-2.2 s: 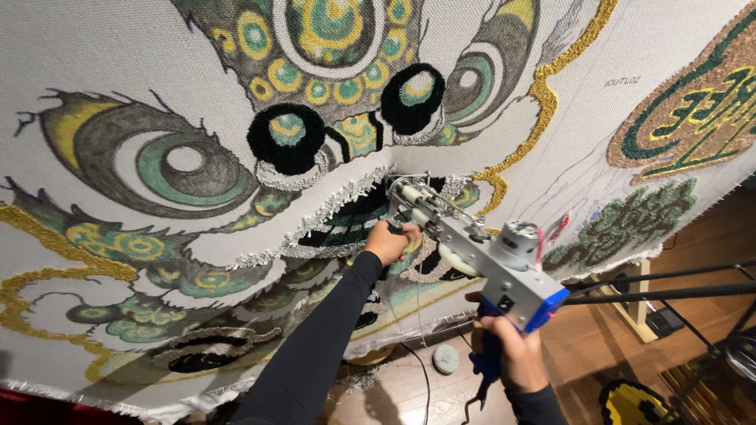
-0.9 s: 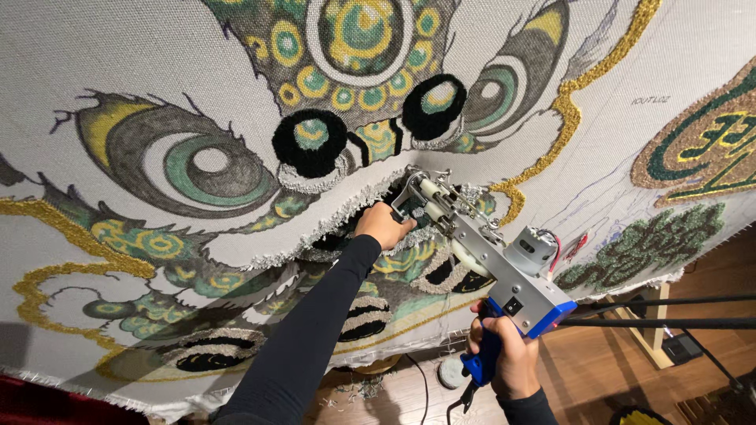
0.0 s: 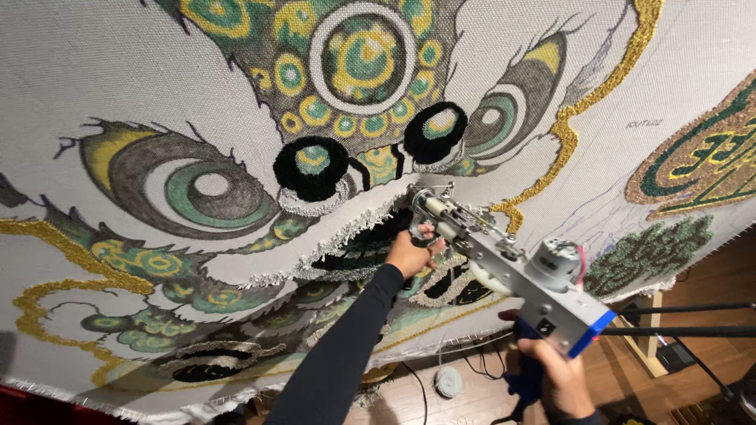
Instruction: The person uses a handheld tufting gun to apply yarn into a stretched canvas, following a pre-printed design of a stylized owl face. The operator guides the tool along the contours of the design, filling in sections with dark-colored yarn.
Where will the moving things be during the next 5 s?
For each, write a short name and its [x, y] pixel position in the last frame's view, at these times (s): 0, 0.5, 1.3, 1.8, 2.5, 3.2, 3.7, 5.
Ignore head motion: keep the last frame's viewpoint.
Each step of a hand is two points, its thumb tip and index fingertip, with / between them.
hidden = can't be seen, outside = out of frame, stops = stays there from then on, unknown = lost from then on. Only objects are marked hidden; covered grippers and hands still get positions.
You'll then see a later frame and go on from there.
silver and blue tufting gun: [520, 281] [562, 287] [592, 313] [590, 312] [576, 315] [547, 316] [545, 309] [487, 286]
left hand: [442, 244]/[436, 231] [475, 260]/[472, 264] [409, 213]/[409, 218] [407, 225]/[410, 227] [402, 229]/[406, 229] [458, 279]/[456, 274] [454, 280]/[452, 279] [410, 243]/[395, 259]
right hand: [528, 342]/[522, 333] [603, 365]/[558, 336] [625, 401]/[578, 358] [620, 392]/[571, 357] [606, 399]/[558, 362] [576, 392]/[533, 360] [567, 379]/[528, 353] [487, 340]/[475, 329]

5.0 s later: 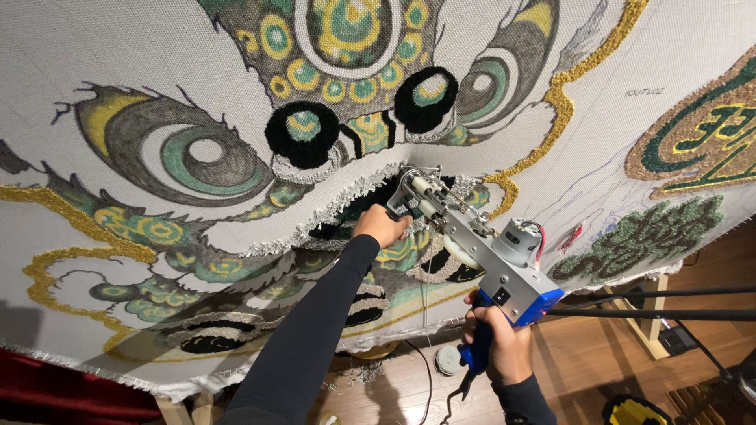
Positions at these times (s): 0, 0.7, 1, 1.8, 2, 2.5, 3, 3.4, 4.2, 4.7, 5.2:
silver and blue tufting gun: [487, 260] [498, 251] [529, 257] [551, 280] [543, 277] [537, 273] [499, 262] [505, 259] [562, 268] [568, 276] [549, 277]
left hand: [412, 219]/[397, 235] [419, 214]/[402, 228] [450, 224]/[445, 214] [461, 252]/[461, 251] [459, 253]/[456, 254] [454, 247]/[450, 250] [429, 224]/[414, 238] [428, 218]/[411, 230] [471, 239]/[470, 235] [473, 245]/[471, 250] [461, 254]/[459, 254]
right hand: [483, 310]/[473, 300] [499, 307]/[483, 294] [543, 320]/[511, 296] [567, 347]/[531, 320] [558, 341]/[522, 317] [547, 335]/[512, 311] [492, 312]/[475, 305] [499, 312]/[481, 303] [584, 339]/[548, 310] [589, 349]/[547, 320] [565, 343]/[528, 318]

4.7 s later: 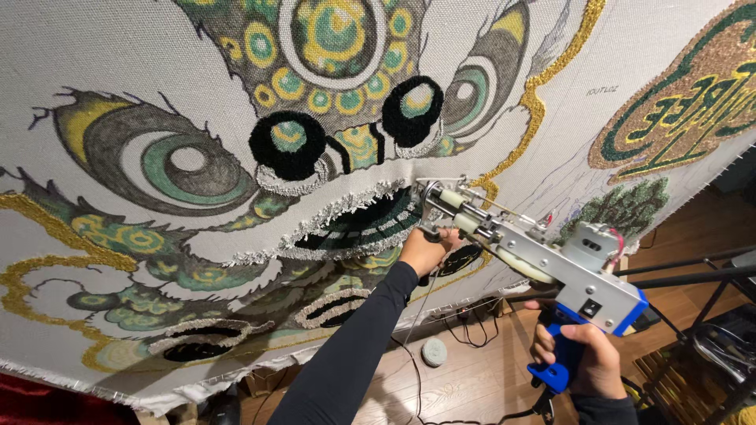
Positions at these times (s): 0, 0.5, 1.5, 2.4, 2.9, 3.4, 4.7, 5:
silver and blue tufting gun: [547, 262] [529, 264] [485, 247] [529, 244] [558, 257] [536, 261] [492, 246] [495, 244]
left hand: [455, 238]/[453, 243] [443, 247]/[442, 248] [413, 217]/[396, 235] [444, 227]/[441, 210] [465, 239]/[463, 240] [457, 251]/[448, 252] [421, 215]/[407, 226] [423, 210]/[414, 217]
right hand: [570, 330]/[530, 305] [548, 326]/[512, 305] [487, 300]/[469, 293] [551, 307]/[514, 284] [585, 325]/[542, 298] [562, 324]/[524, 305] [494, 301]/[475, 293] [501, 298]/[484, 285]

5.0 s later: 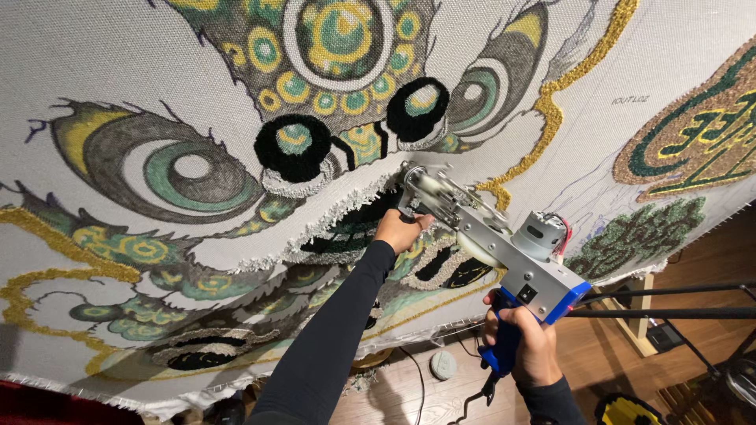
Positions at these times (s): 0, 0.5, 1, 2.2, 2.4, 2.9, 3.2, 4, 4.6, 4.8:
silver and blue tufting gun: [503, 255] [545, 259] [562, 274] [530, 279] [517, 274] [479, 265] [479, 263] [506, 254] [565, 273] [559, 277]
left hand: [431, 218]/[422, 225] [456, 236]/[457, 228] [468, 248]/[465, 250] [450, 259]/[442, 260] [441, 251]/[434, 252] [401, 224]/[385, 226] [395, 220]/[384, 225] [429, 222]/[420, 221] [466, 241]/[461, 244] [465, 246]/[463, 251]
right hand: [508, 311]/[491, 297] [566, 326]/[528, 298] [589, 344]/[545, 317] [550, 340]/[514, 319] [535, 334]/[504, 312] [481, 310]/[476, 309] [479, 309]/[470, 303] [515, 311]/[493, 289] [589, 344]/[560, 325] [582, 345]/[553, 328]

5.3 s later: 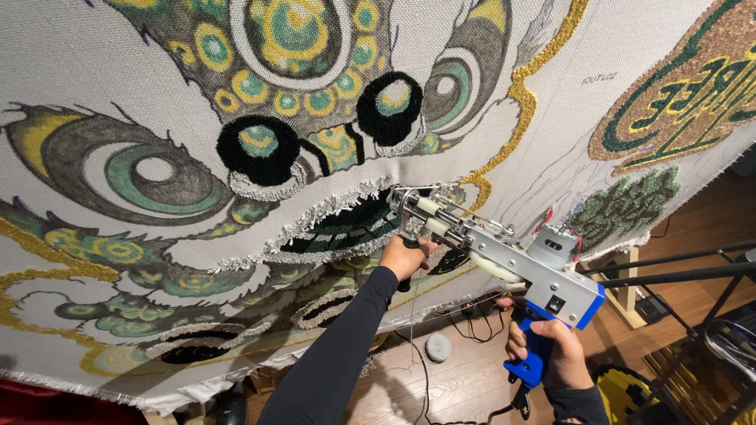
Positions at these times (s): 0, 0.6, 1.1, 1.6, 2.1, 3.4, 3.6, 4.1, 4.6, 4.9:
silver and blue tufting gun: [521, 264] [473, 254] [472, 249] [484, 243] [545, 243] [410, 289] [398, 289] [392, 285] [434, 253] [433, 239]
white yarn strand: [415, 301] [415, 301] [415, 301] [415, 301] [415, 301] [415, 301] [415, 301] [415, 301] [389, 288] [427, 290]
left hand: [434, 247]/[428, 252] [412, 224]/[407, 231] [397, 213]/[383, 224] [406, 206]/[394, 217] [448, 227]/[450, 228] [343, 307]/[346, 310] [334, 311]/[339, 310] [330, 311]/[335, 310] [354, 271]/[354, 266] [344, 250]/[346, 246]
right hand: [540, 325]/[506, 303] [480, 303]/[472, 308] [471, 300]/[460, 288] [486, 296]/[468, 282] [579, 306]/[540, 286] [419, 198]/[416, 198] [398, 205]/[398, 186] [387, 234]/[384, 209] [385, 287]/[380, 276] [450, 300]/[453, 294]

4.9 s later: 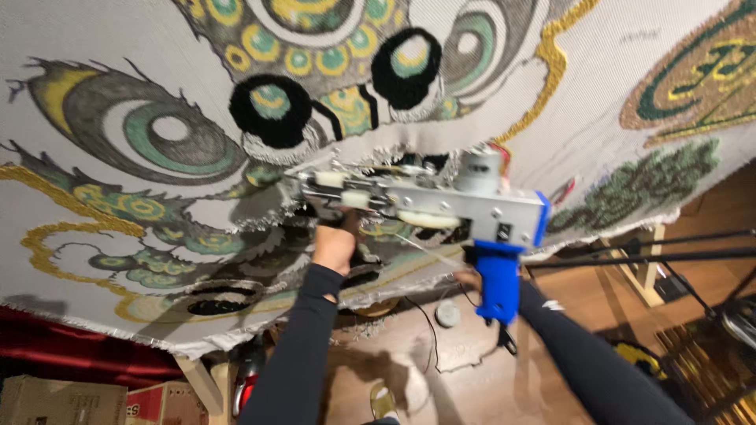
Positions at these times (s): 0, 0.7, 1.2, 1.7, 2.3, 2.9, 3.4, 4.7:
silver and blue tufting gun: [443, 205] [404, 215] [440, 235] [492, 215] [552, 232] [563, 236] [539, 237] [476, 217]
white yarn strand: [431, 253] [667, 152] [598, 249] [515, 386] stops
left hand: [353, 212]/[355, 208] [331, 235]/[332, 243] [363, 245]/[367, 244] [399, 227]/[400, 229] [450, 237]/[447, 239] [465, 233]/[463, 238] [450, 220]/[438, 231] [397, 205]/[380, 211]
right hand: [457, 269]/[460, 264] outside/[744, 88] [593, 200]/[587, 201] [594, 283]/[554, 256] [577, 278]/[557, 279] [581, 282]/[566, 282] [539, 281]/[547, 286] [476, 266]/[485, 260]

